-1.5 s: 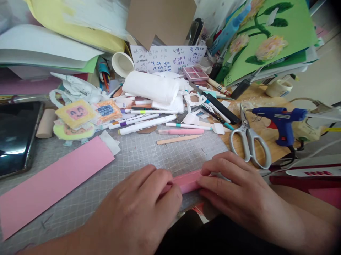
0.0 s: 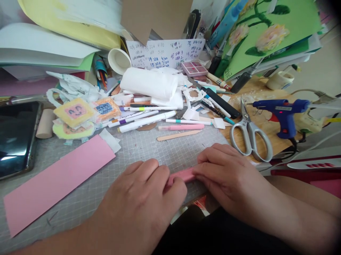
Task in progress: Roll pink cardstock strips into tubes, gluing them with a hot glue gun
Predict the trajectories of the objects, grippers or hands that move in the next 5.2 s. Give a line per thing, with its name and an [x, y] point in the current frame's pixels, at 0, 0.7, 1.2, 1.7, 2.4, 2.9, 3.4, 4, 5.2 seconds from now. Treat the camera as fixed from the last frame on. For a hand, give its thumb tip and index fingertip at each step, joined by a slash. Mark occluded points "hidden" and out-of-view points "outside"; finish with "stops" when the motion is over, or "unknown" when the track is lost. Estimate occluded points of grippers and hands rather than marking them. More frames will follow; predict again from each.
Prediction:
pink cardstock strip: [182, 176] [183, 175] [182, 175] [174, 179] [172, 179] [170, 179] [168, 179] [169, 180] [198, 173]
left hand: [167, 187]/[173, 189] [162, 190]/[170, 192] [163, 188]/[172, 190] [151, 193]/[149, 196] [142, 190]/[146, 204] [139, 182]/[150, 191] [147, 188]/[153, 188] [140, 194]/[148, 194] [184, 179]/[175, 182]
right hand: [203, 173]/[195, 181] [200, 177]/[192, 177] [199, 176]/[194, 177] [199, 176]/[195, 178] [199, 176]/[192, 176] [196, 176]/[178, 174] [200, 175]/[177, 172] [204, 178]/[180, 174] [210, 179]/[206, 170]

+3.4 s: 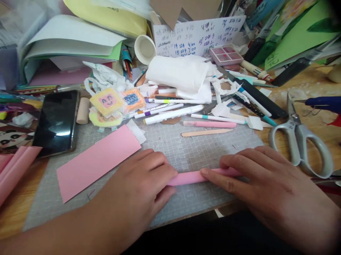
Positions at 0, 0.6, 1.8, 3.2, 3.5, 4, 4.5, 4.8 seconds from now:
pink cardstock strip: [194, 177] [178, 186] hidden hidden hidden hidden hidden hidden
left hand: [171, 182]/[176, 183] [164, 187]/[172, 188] [215, 182]/[202, 182] unknown
right hand: [233, 180]/[204, 171] [234, 182]/[205, 173] [255, 190]/[246, 177] unknown

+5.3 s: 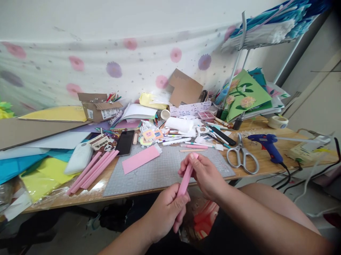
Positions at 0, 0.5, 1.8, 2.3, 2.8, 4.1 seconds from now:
pink cardstock strip: [184, 183] [177, 195] [89, 162] [94, 161] [102, 160] [102, 160]
pink cardstock strip: [141, 159] [141, 159] [141, 159] [141, 159] [143, 157] [184, 164]
left hand: [189, 193]/[186, 202] [197, 209]/[191, 206] [89, 162]/[87, 163] unknown

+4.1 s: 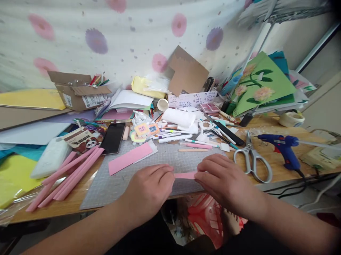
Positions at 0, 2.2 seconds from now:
blue hot glue gun: [283, 145] [290, 136]
left hand: [170, 179]/[174, 180] [170, 187]/[181, 185]
right hand: [200, 177]/[195, 178] [281, 134]/[282, 140]

